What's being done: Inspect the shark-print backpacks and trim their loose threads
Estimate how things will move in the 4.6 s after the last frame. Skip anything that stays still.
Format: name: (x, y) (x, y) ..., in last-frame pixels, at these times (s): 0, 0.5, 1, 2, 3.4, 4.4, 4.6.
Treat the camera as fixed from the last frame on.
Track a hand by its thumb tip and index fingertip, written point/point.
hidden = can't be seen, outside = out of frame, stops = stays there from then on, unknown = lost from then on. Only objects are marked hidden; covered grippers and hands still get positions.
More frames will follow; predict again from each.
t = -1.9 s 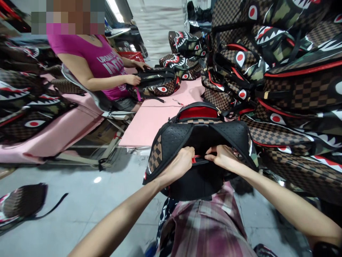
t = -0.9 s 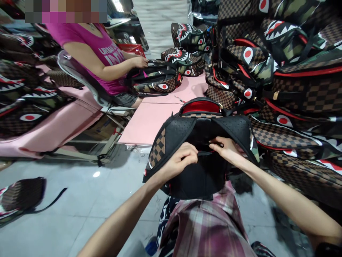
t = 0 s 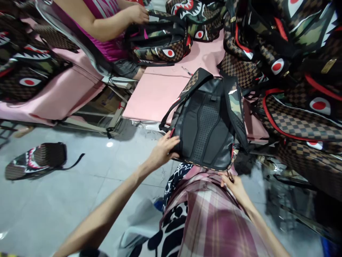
checkered and camo shark-print backpack: (206, 121) (218, 113) (219, 116) (215, 115) (209, 131) (206, 129) (206, 131)
small black thread snips: (230, 176) (248, 160) (264, 144) (198, 158) (231, 151) hidden hidden
left hand: (179, 150)/(181, 138) (209, 142)/(204, 139) (212, 142)/(207, 140) (195, 152)/(193, 140) (190, 137)/(190, 130) (184, 133)/(188, 135) (185, 132)/(188, 134)
right hand: (222, 175)/(223, 186) (248, 154)/(243, 156) (263, 143)/(261, 140) (201, 158)/(201, 149) (224, 148)/(223, 148) (194, 133)/(194, 136) (193, 134)/(193, 136)

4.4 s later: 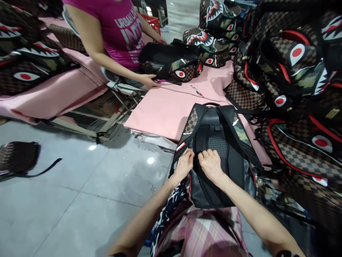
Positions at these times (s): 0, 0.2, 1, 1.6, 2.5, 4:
checkered and camo shark-print backpack: (215, 153) (214, 155) (219, 155) (217, 160) (232, 154) (230, 152)
small black thread snips: hidden hidden (272, 173) (229, 182) (256, 132) (242, 127)
left hand: (191, 155)/(195, 157) (193, 154)/(195, 157) (180, 152)/(183, 147) (196, 166)/(197, 163) (243, 126)/(241, 126) (241, 126)/(239, 127)
right hand: (202, 157)/(201, 159) (201, 157)/(201, 159) (254, 172)/(252, 166) (227, 180)/(224, 177) (255, 134)/(254, 132) (245, 129)/(244, 128)

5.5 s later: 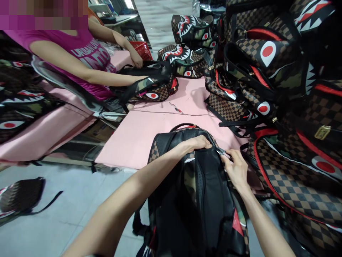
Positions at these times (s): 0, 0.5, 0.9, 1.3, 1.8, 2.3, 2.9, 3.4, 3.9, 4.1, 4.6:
checkered and camo shark-print backpack: (197, 194) (194, 197) (192, 204) (192, 196) (190, 199) (191, 201) (192, 201) (183, 212) (183, 195) (182, 192) (185, 192)
small black thread snips: (223, 153) (249, 195) (249, 201) (249, 199) (247, 203) (248, 201) (247, 203) (222, 170) (203, 140) (203, 141) (202, 143)
right hand: (225, 155)/(225, 152) (240, 192)/(239, 187) (241, 199)/(240, 192) (241, 199)/(241, 192) (240, 201)/(240, 196) (242, 200)/(240, 195) (241, 203)/(239, 199) (214, 169)/(215, 165) (193, 145)/(198, 147) stops

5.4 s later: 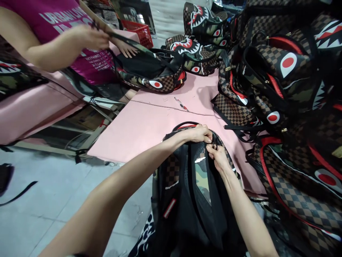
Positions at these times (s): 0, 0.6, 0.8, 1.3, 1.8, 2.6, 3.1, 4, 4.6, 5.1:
checkered and camo shark-print backpack: (196, 194) (195, 194) (195, 195) (195, 196) (193, 198) (190, 198) (189, 193) (186, 195) (189, 195) (186, 197)
small black thread snips: (214, 144) (214, 144) (214, 146) (216, 147) (213, 150) (202, 150) (171, 142) (185, 139) (193, 147) (173, 148)
left hand: (209, 141)/(208, 143) (204, 139)/(204, 140) (204, 146)/(204, 145) (187, 171)/(185, 190) (170, 177)/(175, 177) (169, 141)/(168, 143) (170, 145)/(167, 144) (169, 146)/(171, 146) (172, 147)/(174, 144) (162, 142)/(161, 147)
right hand: (206, 147)/(210, 150) (206, 147)/(208, 150) (206, 146)/(207, 151) (207, 145)/(208, 151) (203, 154)/(206, 152) (195, 151)/(197, 146) (171, 141)/(169, 141) (175, 141)/(176, 138) (184, 146)/(185, 143) (176, 150)/(178, 146)

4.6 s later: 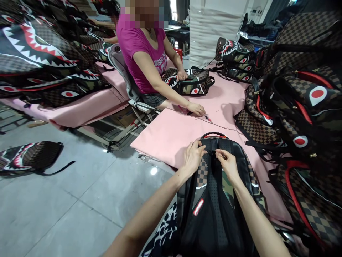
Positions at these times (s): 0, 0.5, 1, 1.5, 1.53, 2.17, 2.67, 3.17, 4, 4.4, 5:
checkered and camo shark-print backpack: (218, 197) (217, 197) (217, 198) (217, 197) (218, 197) (218, 207) (218, 210) (218, 212) (218, 195) (219, 206) (217, 192)
small black thread snips: (222, 155) (206, 152) (207, 153) (223, 151) (225, 153) (244, 228) (251, 241) (251, 240) (279, 255) (276, 251) (274, 248)
left hand: (205, 152)/(207, 149) (200, 146)/(197, 150) (199, 145)/(198, 150) (201, 143)/(202, 148) (204, 143)/(204, 149) (197, 245)/(202, 232) outside/(198, 238) outside/(193, 241) unknown
right hand: (216, 153)/(215, 151) (209, 155)/(210, 151) (207, 153)/(207, 153) (215, 152)/(218, 148) (216, 153)/(219, 149) (233, 223)/(235, 222) (239, 243)/(239, 230) (239, 243)/(238, 227) (270, 248)/(264, 245) (270, 245)/(263, 243) (269, 245)/(261, 236)

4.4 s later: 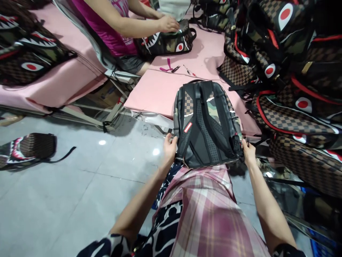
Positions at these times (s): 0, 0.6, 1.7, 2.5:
small black thread snips: (247, 143) (247, 142) (243, 141) (262, 162)
left hand: (177, 139)/(175, 134) (196, 148)/(194, 146) (175, 132)/(179, 123) (206, 144)/(208, 141)
right hand: (243, 140)/(240, 144) (243, 140)/(239, 142) (239, 139)/(238, 140) (257, 154)/(251, 151)

